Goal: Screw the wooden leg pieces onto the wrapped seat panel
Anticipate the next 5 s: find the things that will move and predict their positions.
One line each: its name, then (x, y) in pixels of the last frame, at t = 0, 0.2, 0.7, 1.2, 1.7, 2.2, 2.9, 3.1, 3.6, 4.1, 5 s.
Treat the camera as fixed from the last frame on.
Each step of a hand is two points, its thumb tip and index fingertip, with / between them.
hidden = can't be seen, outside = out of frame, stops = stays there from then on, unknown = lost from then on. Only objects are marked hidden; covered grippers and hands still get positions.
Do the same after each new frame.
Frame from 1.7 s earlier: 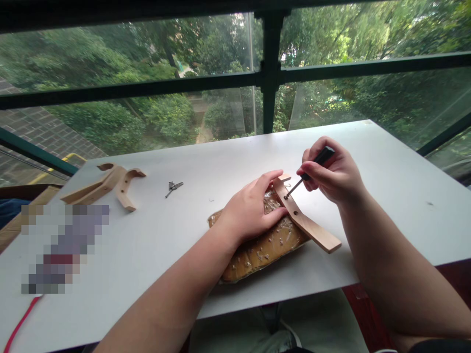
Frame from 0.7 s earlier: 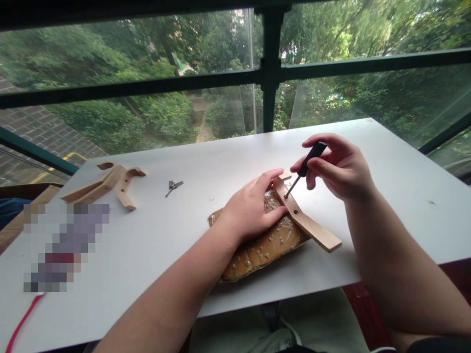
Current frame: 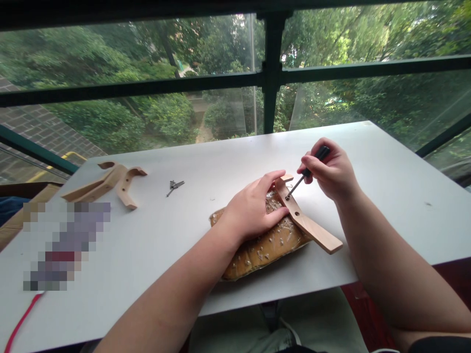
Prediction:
left hand: (286, 209)/(287, 175) (284, 209)/(287, 174) (285, 209)/(286, 174) (285, 209)/(286, 174) (285, 210)/(286, 175) (285, 209)/(286, 175) (286, 209)/(286, 174) (283, 206)/(282, 167) (281, 200)/(282, 196) (285, 210)/(287, 193) (287, 210)/(291, 188)
right hand: (301, 158)/(312, 159) (303, 158)/(309, 153) (316, 168)/(317, 157) (316, 171)/(308, 151) (307, 167)/(317, 164) (310, 166)/(312, 164) (307, 176)/(317, 167) (305, 179)/(317, 169) (298, 179)/(308, 169) (298, 176)/(303, 149) (313, 162)/(308, 138)

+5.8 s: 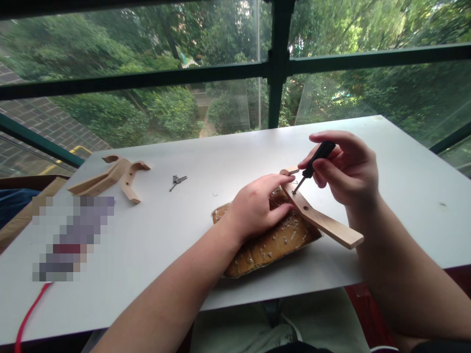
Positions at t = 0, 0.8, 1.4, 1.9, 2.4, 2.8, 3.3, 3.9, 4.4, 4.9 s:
black-handled screwdriver: (313, 166) (319, 168) (316, 165) (319, 171) (318, 169) (319, 169) (318, 169) (322, 171) (316, 167) (318, 167)
left hand: (291, 205)/(296, 180) (292, 207)/(298, 180) (292, 208)/(297, 180) (292, 208)/(297, 182) (291, 206)/(296, 188) (292, 206)/(296, 190) stops
right hand: (315, 163)/(314, 139) (310, 162)/(321, 132) (327, 164)/(316, 131) (314, 174)/(314, 167) (314, 171)/(314, 164) (325, 167)/(315, 159) (314, 175)/(325, 165) (311, 164)/(315, 154) (324, 163)/(314, 159) (315, 154)/(318, 149)

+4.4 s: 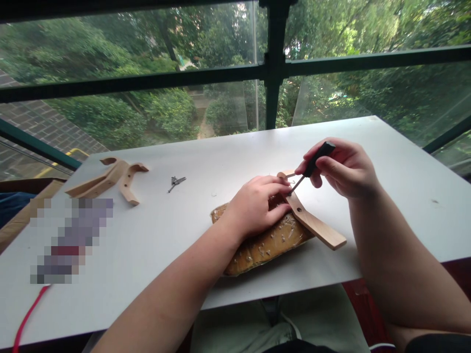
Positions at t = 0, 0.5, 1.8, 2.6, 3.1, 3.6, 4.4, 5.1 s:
left hand: (290, 205)/(294, 192) (289, 205)/(295, 192) (290, 205)/(295, 192) (290, 206)/(295, 192) (289, 206)/(295, 192) (290, 205)/(295, 193) (289, 205)/(295, 192) (284, 200)/(286, 196)
right hand: (319, 163)/(310, 158) (310, 154)/(313, 149) (314, 158)/(314, 149) (308, 156)/(312, 139) (316, 161)/(311, 159) (313, 164)/(308, 142) (310, 159)/(310, 154) (316, 165)/(311, 153)

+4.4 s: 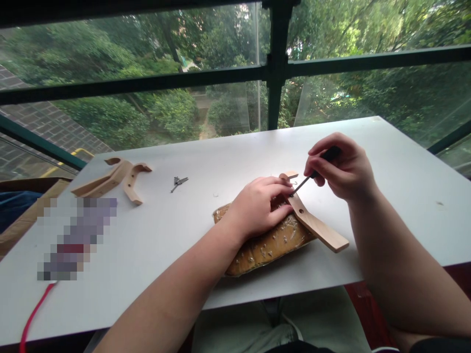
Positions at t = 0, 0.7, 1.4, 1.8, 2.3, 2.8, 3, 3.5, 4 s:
black-handled screwdriver: (316, 170) (313, 169) (316, 171) (315, 171) (310, 170) (309, 177) (309, 177) (312, 176) (314, 174)
left hand: (290, 206)/(296, 193) (285, 201)/(287, 197) (287, 199)/(289, 195) (287, 200)/(290, 195) (291, 204)/(294, 190) (291, 203)/(293, 194) stops
right hand: (312, 161)/(312, 155) (318, 166)/(313, 154) (314, 174)/(316, 168) (312, 173)/(315, 167) (314, 162)/(306, 151) (310, 169)/(307, 169) (309, 172)/(306, 172) (310, 169)/(313, 171) (307, 166)/(310, 168)

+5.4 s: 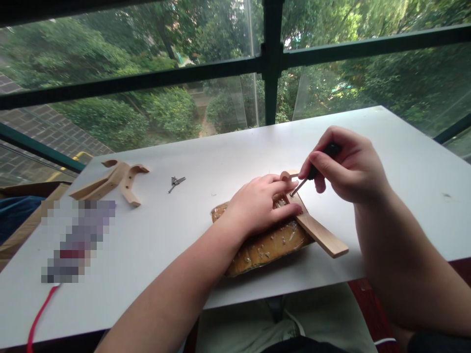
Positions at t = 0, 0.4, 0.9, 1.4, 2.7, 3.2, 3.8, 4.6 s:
left hand: (302, 207)/(299, 186) (301, 208)/(300, 187) (299, 211)/(297, 185) (298, 211)/(298, 185) (295, 210)/(296, 187) (291, 206)/(293, 190) stops
right hand: (311, 155)/(321, 159) (311, 162)/(306, 159) (313, 163)/(309, 155) (307, 159)/(306, 152) (299, 177)/(310, 165) (321, 168)/(304, 145) (309, 169)/(305, 147) (312, 170)/(321, 145)

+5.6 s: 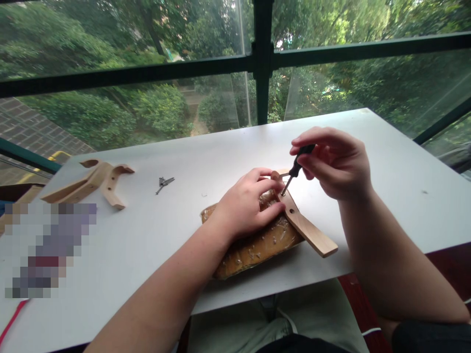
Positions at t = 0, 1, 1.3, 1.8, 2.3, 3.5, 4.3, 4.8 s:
right hand: (300, 160)/(298, 141) (306, 159)/(311, 135) (316, 148)/(303, 137) (315, 148)/(301, 140) (313, 152)/(303, 144) (309, 163)/(308, 149) (307, 163)/(302, 158) (317, 152)/(303, 140)

